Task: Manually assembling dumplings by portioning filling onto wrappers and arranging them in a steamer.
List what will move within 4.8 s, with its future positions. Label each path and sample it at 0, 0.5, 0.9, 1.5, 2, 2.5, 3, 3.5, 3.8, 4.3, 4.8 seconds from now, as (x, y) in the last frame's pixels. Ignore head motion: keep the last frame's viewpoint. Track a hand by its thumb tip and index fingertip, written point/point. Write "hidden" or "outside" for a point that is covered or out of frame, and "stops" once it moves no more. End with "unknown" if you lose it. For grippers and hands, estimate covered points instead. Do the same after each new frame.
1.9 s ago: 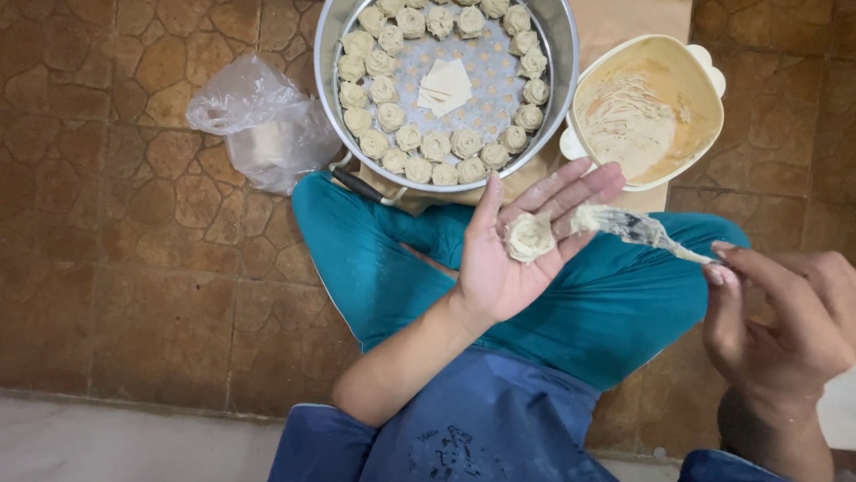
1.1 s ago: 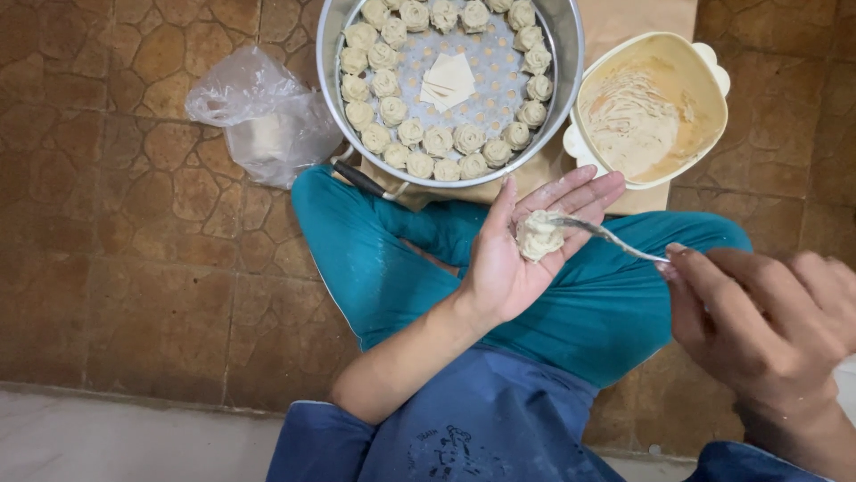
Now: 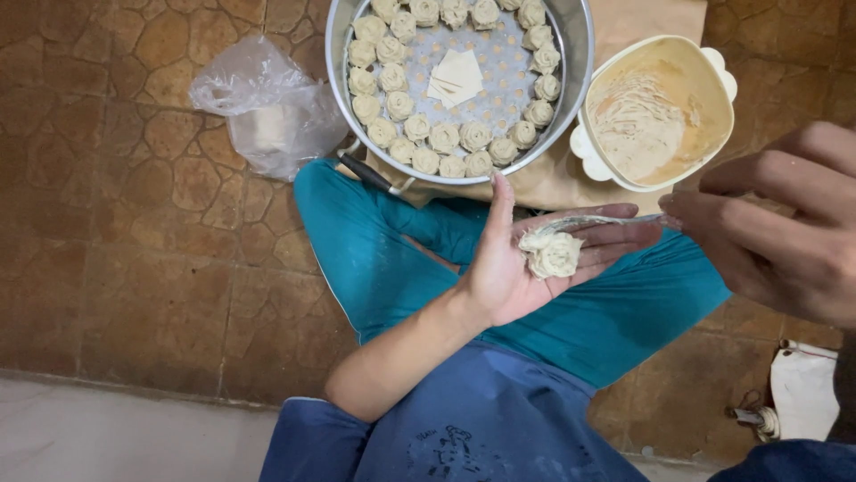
metal fork: (626, 220) (641, 214) (641, 217) (665, 216) (653, 247) (608, 278) (618, 280) (629, 276) (717, 217) (661, 152) (669, 164)
rose-shaped dumpling: (552, 254) (553, 258) (552, 257) (540, 239) (526, 217) (524, 217) (518, 223) (519, 226) (516, 222) (501, 218) (510, 218)
left hand: (496, 170)/(634, 211) (496, 173)/(635, 219) (500, 172)/(639, 213) (494, 164)/(606, 170) (479, 159)/(567, 135) (469, 166)/(557, 136) (509, 172)/(552, 136) (521, 184)/(552, 135) (492, 165)/(549, 132) (458, 156)/(540, 132) (459, 155)/(554, 139)
right hand: (677, 217)/(674, 203) (722, 224)/(702, 202) (701, 231)/(686, 215) (723, 226)/(732, 219) (712, 265)/(707, 268) (662, 296)/(662, 298) (658, 300)/(660, 296) (676, 292)/(672, 289) (768, 240)/(768, 250) (692, 160)/(690, 162) (556, 258)/(602, 184)

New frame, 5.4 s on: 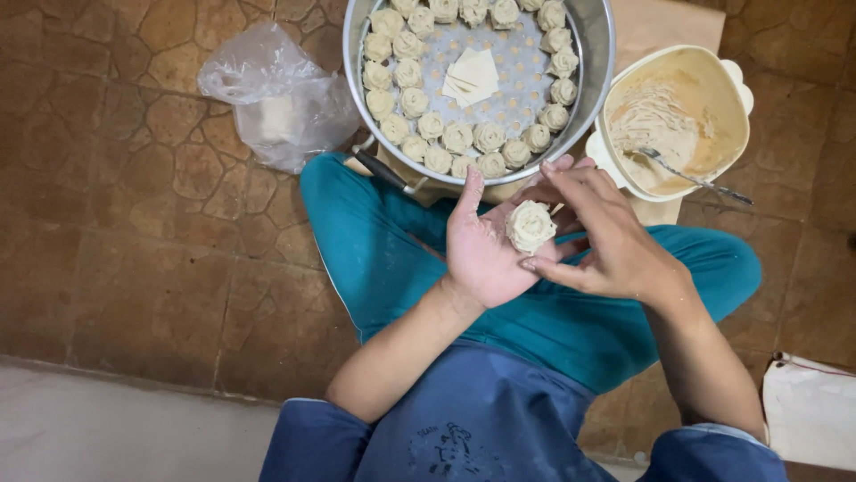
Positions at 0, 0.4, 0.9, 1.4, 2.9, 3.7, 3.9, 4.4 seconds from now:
rose-shaped dumpling: (531, 226) (531, 230) (534, 228) (531, 225) (516, 119) stops
left hand: (477, 159)/(574, 159) (476, 161)/(575, 160) (479, 167)/(569, 161) (468, 181)/(551, 166) (449, 170)/(490, 151) (453, 164)/(489, 149) stops
right hand: (529, 266)/(544, 168) (532, 257)/(550, 181) (534, 253)/(552, 180) (529, 243)/(533, 171) (530, 126)/(482, 109) (514, 48)/(493, 46) (497, 62)/(475, 47) (488, 84)/(472, 60)

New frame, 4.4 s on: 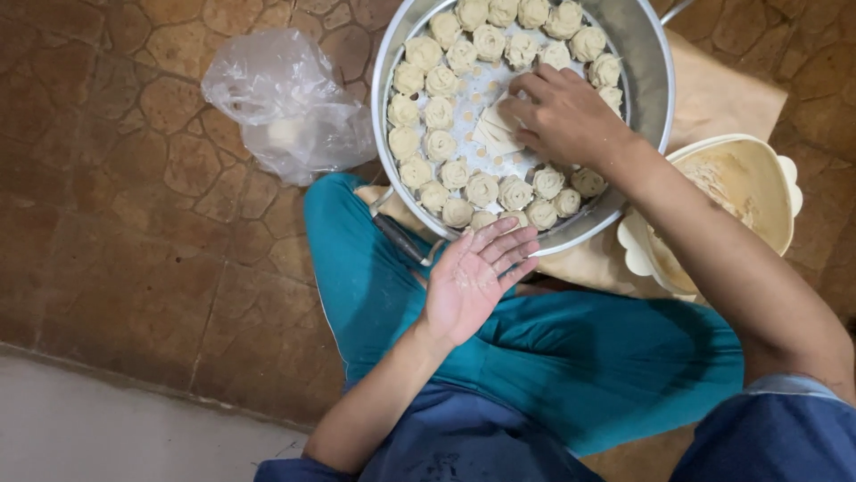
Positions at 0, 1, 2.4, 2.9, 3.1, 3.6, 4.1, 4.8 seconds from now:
square dumpling wrapper: (500, 123) (552, 324) (579, 344) (568, 352) (570, 360) (569, 358) (562, 345) (560, 344)
left hand: (470, 230)/(516, 221) (548, 285)/(591, 255) (578, 311)/(605, 277) (535, 286)/(616, 285) (548, 292)/(628, 289) (568, 299)/(630, 296) (560, 300)/(604, 292) (556, 292)/(602, 284)
right hand: (518, 133)/(505, 105) (555, 349)/(550, 346) (589, 354)/(612, 336) (565, 374)/(566, 370) (570, 398)/(573, 378) (558, 396)/(561, 374) (545, 394)/(550, 371) (549, 394)/(551, 370)

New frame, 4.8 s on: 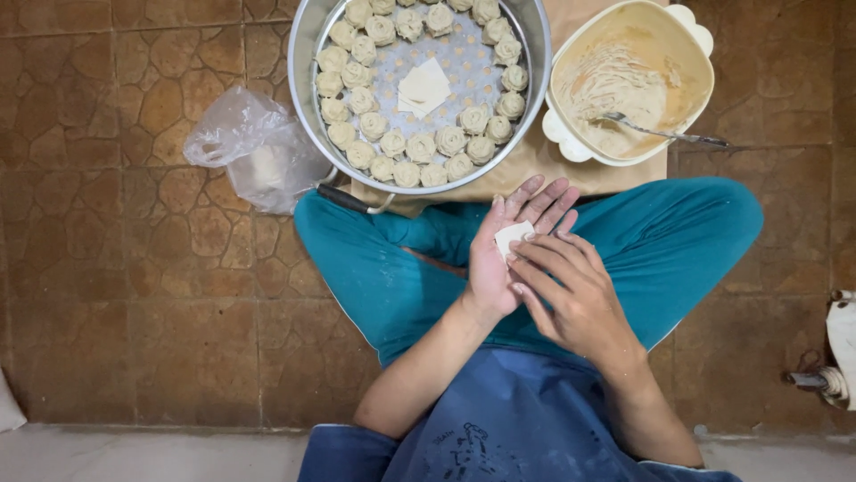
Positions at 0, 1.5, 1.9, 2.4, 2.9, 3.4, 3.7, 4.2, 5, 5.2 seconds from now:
metal fork: (651, 131) (651, 131) (651, 131) (651, 131) (651, 131) (649, 132) (646, 134) (646, 109) (652, 115) (637, 124)
square dumpling wrapper: (515, 241) (519, 238) (523, 233) (526, 228) (524, 213) (508, 153) (516, 145) (503, 136) (509, 133) (511, 135)
left hand: (499, 199)/(539, 178) (498, 192)/(541, 165) (491, 194)/(543, 165) (480, 186)/(558, 161) (489, 168)/(554, 154) (486, 105)/(542, 95) (500, 95)/(555, 90) (485, 91)/(538, 81) (494, 91)/(532, 85) (494, 93)/(535, 81)
right hand: (513, 284)/(509, 263) (513, 267)/(516, 248) (520, 254)/(520, 250) (525, 251)/(528, 250) (588, 233)/(589, 216) (693, 137)/(695, 110) (666, 143)/(673, 116) (690, 120)/(683, 118) (671, 108)/(687, 112) (661, 107)/(666, 114)

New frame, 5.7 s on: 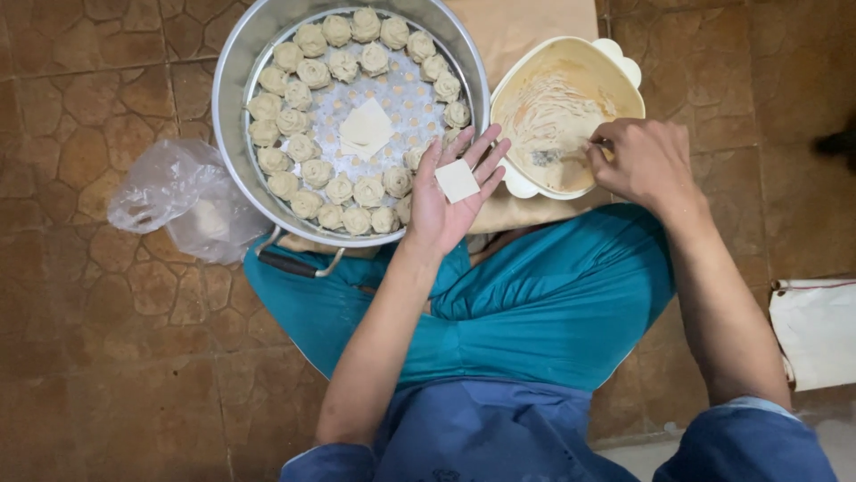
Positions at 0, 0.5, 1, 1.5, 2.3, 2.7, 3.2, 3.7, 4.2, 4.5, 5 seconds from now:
metal fork: (578, 157) (581, 156) (604, 127) (596, 144) (601, 142) (633, 152) (569, 239) (574, 246) (594, 258) (601, 263) (597, 269)
square dumpling wrapper: (457, 181) (458, 182) (457, 181) (458, 183) (458, 183) (460, 184) (492, 247) (507, 252) (526, 265) (533, 282) (531, 291)
left hand: (438, 139)/(473, 129) (440, 141)/(473, 131) (440, 141)/(473, 130) (440, 141)/(473, 131) (440, 142)/(475, 129) (437, 144)/(475, 129) (466, 190)/(538, 186) (465, 213)/(531, 211) (513, 273)/(539, 250) (519, 307)/(551, 275) (508, 284)/(547, 278)
right hand: (595, 150)/(598, 146) (591, 151)/(604, 150) (630, 126)/(631, 125) (615, 139)/(631, 147) (616, 139)/(622, 135) (658, 155)/(656, 157) (590, 235)/(593, 235) (604, 242)/(606, 245) (626, 250)/(623, 258) (630, 256)/(626, 260) (625, 255)/(603, 245)

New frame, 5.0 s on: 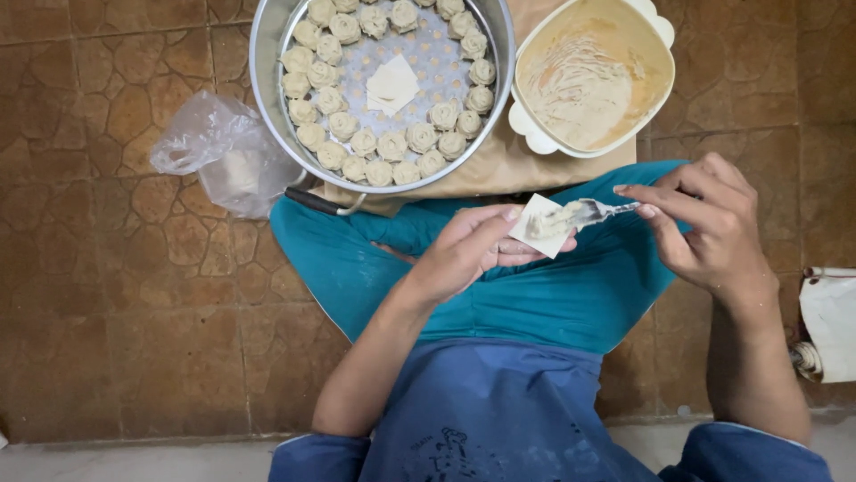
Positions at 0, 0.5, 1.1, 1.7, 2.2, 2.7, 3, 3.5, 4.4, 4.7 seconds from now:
metal fork: (611, 210) (595, 217) (598, 222) (624, 201) (634, 217) (634, 218) (643, 211) (644, 207) (634, 249) (607, 230)
square dumpling wrapper: (543, 225) (549, 251) (547, 269) (540, 242) (530, 223) (520, 212) (518, 210) (513, 197) (501, 199) (505, 198)
left hand: (520, 214)/(560, 216) (531, 232)/(571, 246) (534, 247)/(565, 284) (519, 229)/(560, 236) (503, 219)/(543, 193) (502, 208)/(532, 181) (495, 209)/(527, 186) (490, 204)/(514, 165) (475, 203)/(496, 168) (480, 206)/(503, 170)
right hand: (641, 196)/(620, 189) (631, 194)/(605, 190) (628, 207)/(604, 196) (667, 177)/(651, 170) (707, 204)/(684, 196) (690, 215)/(659, 209) (717, 210)/(672, 206) (684, 194)/(671, 205) (679, 236)/(663, 238) (638, 222)/(632, 219)

